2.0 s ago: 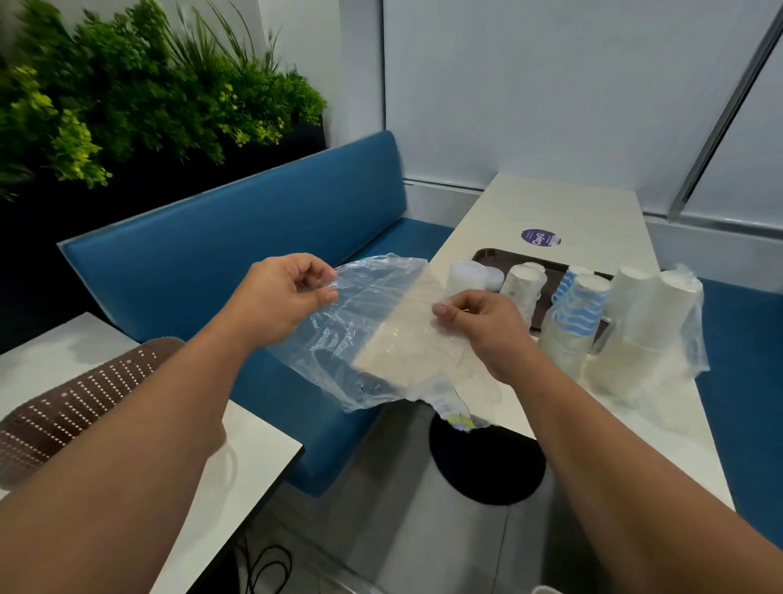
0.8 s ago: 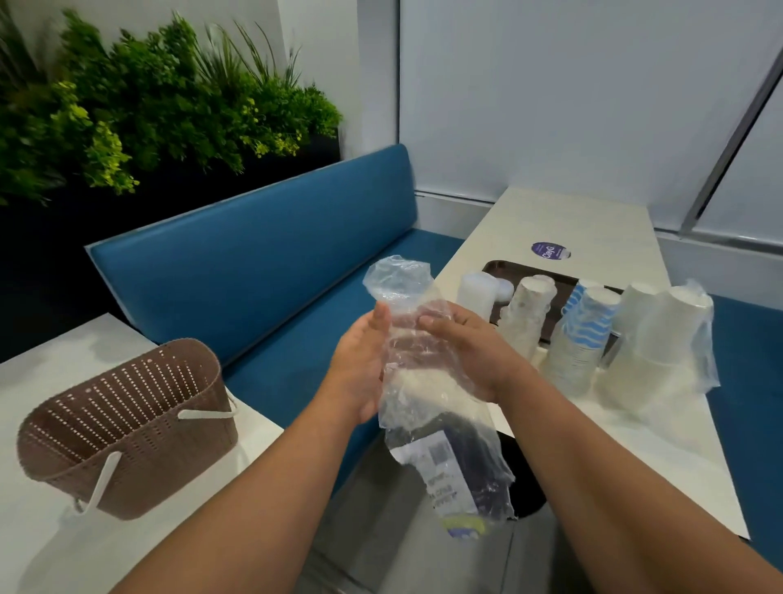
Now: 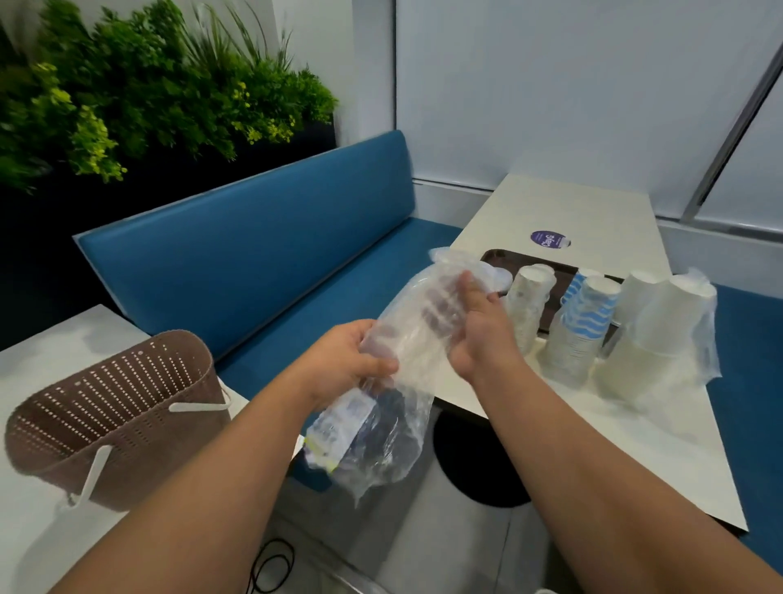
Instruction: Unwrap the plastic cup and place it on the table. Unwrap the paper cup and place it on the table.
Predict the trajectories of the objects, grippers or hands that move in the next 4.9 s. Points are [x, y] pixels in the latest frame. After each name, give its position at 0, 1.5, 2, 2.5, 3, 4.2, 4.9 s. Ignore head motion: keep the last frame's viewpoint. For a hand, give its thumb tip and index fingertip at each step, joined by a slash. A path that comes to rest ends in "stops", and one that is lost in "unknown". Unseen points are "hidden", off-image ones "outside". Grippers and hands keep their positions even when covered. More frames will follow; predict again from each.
clear plastic bag with white label: [401, 367] [159, 500] [159, 506] [162, 494] [149, 511] [253, 446] [253, 446]
translucent plastic cup sleeve: [526, 310] [526, 310] [526, 310] [526, 310] [526, 310] [526, 310] [546, 310]
stack of colorful patterned paper cups: [526, 307] [526, 307] [526, 307] [526, 307] [526, 307] [526, 307] [545, 309]
left hand: [398, 370]/[396, 343] [134, 523]/[115, 501] [187, 536]/[188, 489] [194, 531]/[195, 490] [143, 578]/[152, 529] [491, 382]/[481, 343] [552, 304]/[551, 274]
right hand: [459, 275]/[452, 276] [234, 463]/[241, 447] [224, 433]/[234, 436] [221, 449]/[227, 433] [217, 487]/[219, 449] [496, 407]/[499, 380] [536, 410]/[550, 387]

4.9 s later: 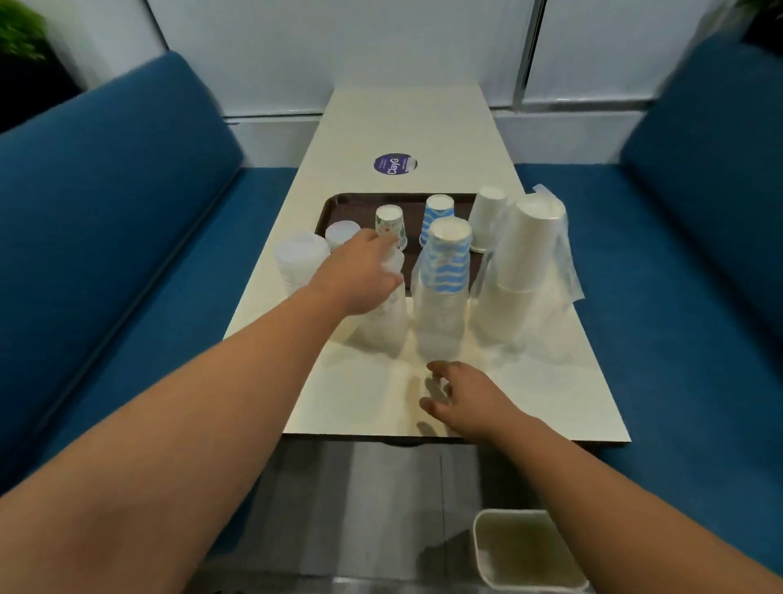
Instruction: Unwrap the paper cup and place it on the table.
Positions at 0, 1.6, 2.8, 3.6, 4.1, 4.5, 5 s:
translucent plastic cup sleeve: [382, 309] [400, 359] [352, 309] [386, 355] [344, 324] [256, 352] [254, 428]
stack of colorful patterned paper cups: [384, 300] [352, 330] [335, 294] [366, 302] [376, 305] [374, 282] [377, 268]
left hand: [400, 271]/[390, 228] [383, 356]/[397, 299] [214, 227]/[247, 236] [342, 276]/[327, 281] [305, 291]/[291, 309] [192, 351]/[179, 330] [303, 363]/[254, 236]
right hand: [419, 400]/[429, 360] [429, 324]/[432, 326] [384, 310]/[363, 290] unknown

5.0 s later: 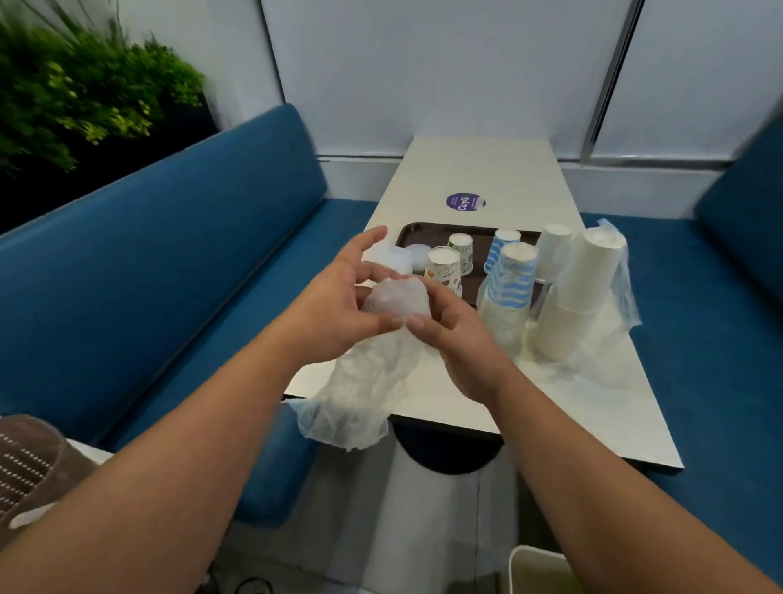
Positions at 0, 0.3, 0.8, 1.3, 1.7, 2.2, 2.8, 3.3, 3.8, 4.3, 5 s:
translucent plastic cup sleeve: [367, 367] [425, 370] [260, 525] outside outside outside [138, 545] stops
clear torn plastic cup sleeve: [508, 300] [508, 300] [508, 300] [508, 300] [508, 300] [508, 300] [508, 300] [508, 300] [508, 300] [515, 354] [422, 349]
stack of blue wave paper cups: [510, 296] [510, 296] [510, 296] [510, 296] [510, 296] [510, 296] [510, 296] [510, 296] [510, 296] [514, 351] [418, 347]
left hand: [412, 321]/[395, 227] [453, 438]/[437, 386] outside outside outside outside outside [431, 376]/[419, 354] [545, 265]/[535, 226] [539, 325]/[548, 286] [462, 346]/[444, 339]
right hand: [402, 316]/[399, 284] [464, 286]/[444, 272] [338, 445]/[331, 444] [131, 530]/[140, 535] outside/[79, 569] outside/[114, 550] [141, 572]/[150, 524] [418, 401]/[412, 382] [533, 418]/[524, 397] [478, 385]/[507, 347] [461, 361]/[442, 349]

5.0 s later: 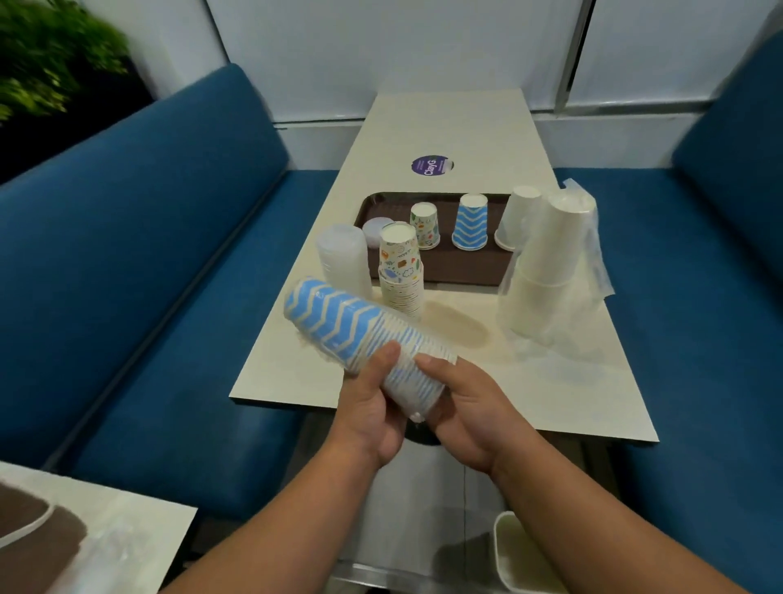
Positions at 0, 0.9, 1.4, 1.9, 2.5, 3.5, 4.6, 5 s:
clear torn plastic cup sleeve: [371, 345] [402, 318] [405, 300] [397, 269] [408, 275] [424, 319] [338, 318] [378, 341]
stack of blue wave paper cups: [367, 343] [315, 297] [317, 275] [308, 255] [351, 253] [415, 300] [463, 271] [467, 274]
left hand: [406, 346]/[399, 329] [306, 275]/[351, 266] [331, 255]/[332, 255] [323, 217]/[332, 230] [385, 245]/[377, 229] [387, 227]/[382, 250] [236, 259]/[236, 266] [350, 250]/[376, 238]
right hand: [410, 360]/[393, 342] [448, 327]/[443, 307] [453, 326]/[445, 311] [486, 316]/[485, 315] [451, 284]/[441, 277] [424, 368]/[417, 336] [436, 320]/[472, 293] [385, 296]/[373, 259]

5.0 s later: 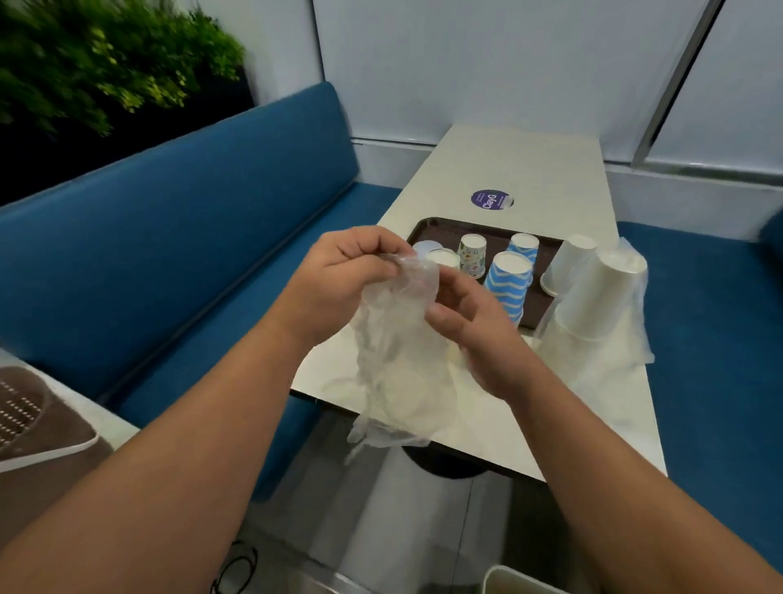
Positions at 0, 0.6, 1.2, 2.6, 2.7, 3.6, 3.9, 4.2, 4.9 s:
clear torn plastic cup sleeve: [401, 355] [277, 451] outside outside outside hidden hidden hidden hidden
clear plastic bag with yellow label: [596, 316] [596, 316] [596, 316] [596, 316] [596, 316] [596, 316] [596, 316] [600, 328] [583, 326]
left hand: [392, 267]/[417, 261] [256, 473]/[277, 438] outside outside outside [523, 366]/[522, 337] [661, 287]/[635, 205] [642, 278]/[626, 256] [631, 258]/[609, 270]
right hand: [415, 314]/[412, 279] [308, 310]/[313, 310] [135, 475]/[143, 470] [49, 563]/[66, 509] [39, 562]/[59, 504] [511, 417]/[512, 392] [593, 458]/[591, 433] [639, 415]/[632, 403] [573, 348]/[596, 324]

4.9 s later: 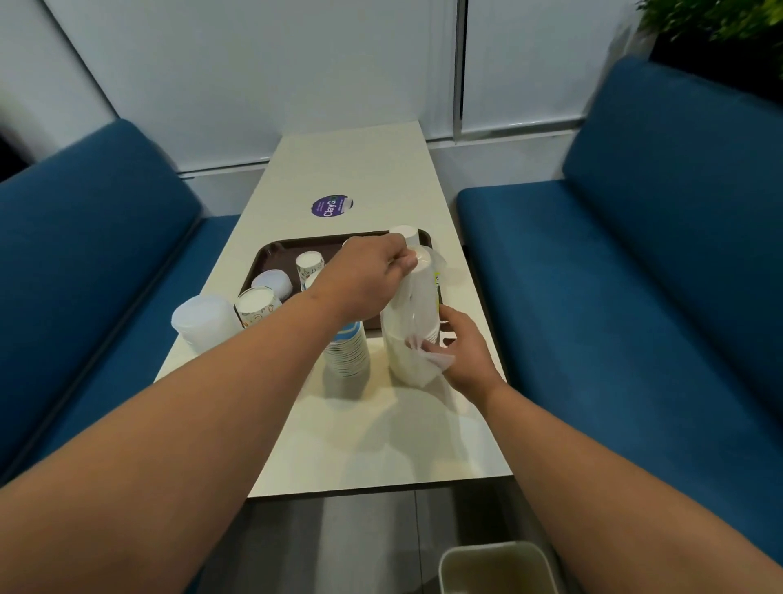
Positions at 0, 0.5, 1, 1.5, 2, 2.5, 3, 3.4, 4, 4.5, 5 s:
clear plastic bag with yellow label: [414, 318] [410, 311] [411, 313] [410, 308] [384, 283] [370, 210] [299, 186] [206, 328] outside outside outside
left hand: [410, 252]/[398, 268] [400, 247]/[393, 261] [400, 270]/[398, 278] [391, 255]/[389, 265] [352, 205]/[351, 212] [325, 110]/[317, 78] [204, 58]/outside outside outside outside outside
right hand: [410, 343]/[426, 311] [394, 336]/[419, 304] [383, 344]/[408, 303] [383, 344]/[410, 303] [394, 348]/[408, 291] [392, 352]/[416, 296] [495, 73]/[491, 74] [220, 154]/[210, 167] outside outside outside

